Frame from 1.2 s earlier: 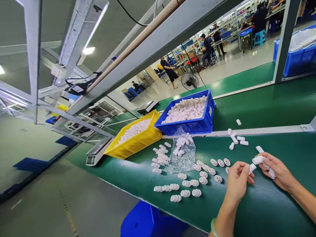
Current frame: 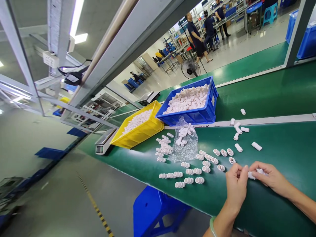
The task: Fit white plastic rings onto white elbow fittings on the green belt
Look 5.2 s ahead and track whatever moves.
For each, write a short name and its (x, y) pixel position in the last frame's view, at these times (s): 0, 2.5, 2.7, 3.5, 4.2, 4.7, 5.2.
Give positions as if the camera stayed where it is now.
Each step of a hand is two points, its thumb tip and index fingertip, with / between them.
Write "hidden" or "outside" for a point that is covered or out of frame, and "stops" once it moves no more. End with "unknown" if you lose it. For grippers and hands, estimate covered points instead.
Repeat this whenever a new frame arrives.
white plastic fitting: (251, 175) (215, 212) (217, 195) (211, 177) stops
handful of white plastic sleeves: (262, 172) hidden (277, 182) (270, 172) (288, 161) (283, 159) (269, 164)
white plastic sleeve: (257, 146) hidden hidden hidden (257, 159) (262, 165) hidden
left hand: (246, 166)/(243, 179) (216, 189)/(220, 188) (219, 199)/(217, 189) (215, 178)/(212, 175) (258, 164)/(259, 156) (274, 164)/(266, 159) (280, 166)/(274, 159)

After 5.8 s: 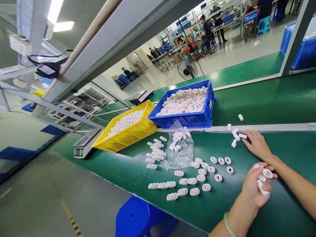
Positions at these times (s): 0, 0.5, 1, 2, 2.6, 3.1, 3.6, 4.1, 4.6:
handful of white plastic sleeves: (264, 181) (264, 181) (260, 179) (259, 180) (258, 182) (275, 197) (287, 207) (287, 205) (285, 202)
white plastic fitting: (229, 127) (229, 127) (238, 133) (271, 179) (272, 179) (285, 165) (247, 163) (236, 165) (234, 167)
left hand: (262, 166)/(264, 166) (266, 170)/(266, 170) (259, 164)/(258, 168) (259, 165)/(259, 169) (257, 163)/(258, 169) (285, 182)/(284, 183) (306, 200)/(306, 214) (300, 205)/(311, 209) (299, 195)/(296, 200)
right hand: (243, 138)/(241, 134) (234, 126)/(229, 125) (240, 136)/(238, 134) (275, 181)/(261, 164) (269, 190)/(266, 168) (280, 157)/(270, 153) (244, 162)/(238, 155) (238, 168)/(231, 164) (245, 139)/(244, 132)

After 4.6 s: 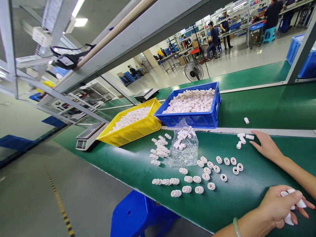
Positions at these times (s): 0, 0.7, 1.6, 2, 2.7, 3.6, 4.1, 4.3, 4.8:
handful of white plastic sleeves: (291, 203) (270, 185) (272, 188) (276, 191) (272, 186) (270, 185) (271, 186) (271, 186) (287, 204)
white plastic sleeve: (250, 137) (283, 166) (280, 175) (286, 182) (279, 176) (280, 178) (281, 180) (279, 178) (260, 158)
small white plastic insert: (239, 145) (239, 145) (239, 145) (252, 151) (280, 162) (278, 165) (279, 169) (278, 167) (253, 159)
left hand: (306, 196)/(302, 203) (267, 165)/(270, 172) (275, 172)/(273, 172) (284, 184)/(284, 177) (281, 175)/(279, 171) (284, 177)/(280, 178) (285, 179)/(281, 179) (282, 176)/(279, 177) (303, 202)/(302, 198)
right hand: (251, 141)/(250, 134) (288, 163)/(279, 163) (281, 154)/(269, 151) (244, 148)/(236, 148) (283, 165)/(278, 159) (275, 183)/(274, 162) (278, 184)/(274, 168) (280, 179)/(271, 163) (258, 160)/(251, 156)

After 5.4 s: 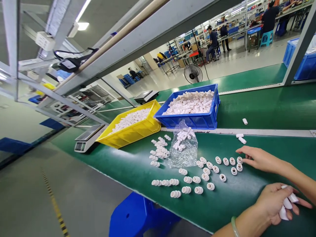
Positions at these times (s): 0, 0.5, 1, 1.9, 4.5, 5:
handful of white plastic sleeves: (287, 203) (284, 200) (281, 195) (266, 181) hidden hidden
small white plastic insert: (242, 140) (241, 139) (253, 140) (276, 164) hidden hidden
left hand: (296, 188)/(297, 196) (289, 183)/(291, 193) (285, 180)/(288, 187) (263, 166)/(266, 167) unknown
right hand: (242, 158)/(236, 153) (241, 141)/(237, 136) (252, 141)/(248, 139) (278, 163)/(270, 157) (183, 153)/(183, 150) (194, 155)/(191, 150)

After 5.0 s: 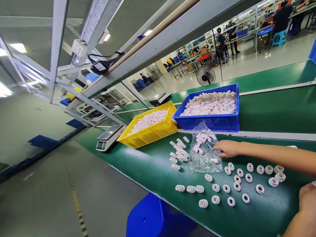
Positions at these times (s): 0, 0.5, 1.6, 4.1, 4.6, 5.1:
small white plastic insert: hidden (228, 142) (309, 178) hidden hidden hidden
right hand: (218, 157)/(214, 152) (231, 146)/(227, 143) outside/(315, 182) (214, 152)/(212, 150) unknown

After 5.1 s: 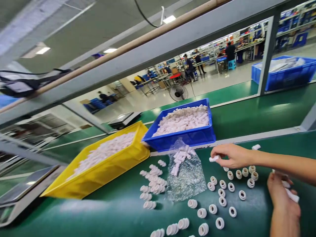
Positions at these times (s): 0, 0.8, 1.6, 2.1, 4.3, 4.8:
handful of white plastic sleeves: hidden (282, 184) (289, 188) (290, 189) hidden hidden
small white plastic insert: (214, 159) (284, 170) (288, 175) (284, 167) hidden hidden
handful of white plastic inserts: hidden hidden hidden hidden (187, 160) (201, 139)
right hand: (218, 162)/(213, 161) (289, 175)/(280, 171) (286, 182)/(275, 163) (284, 163)/(277, 162) (187, 168)/(186, 165) (201, 132)/(198, 136)

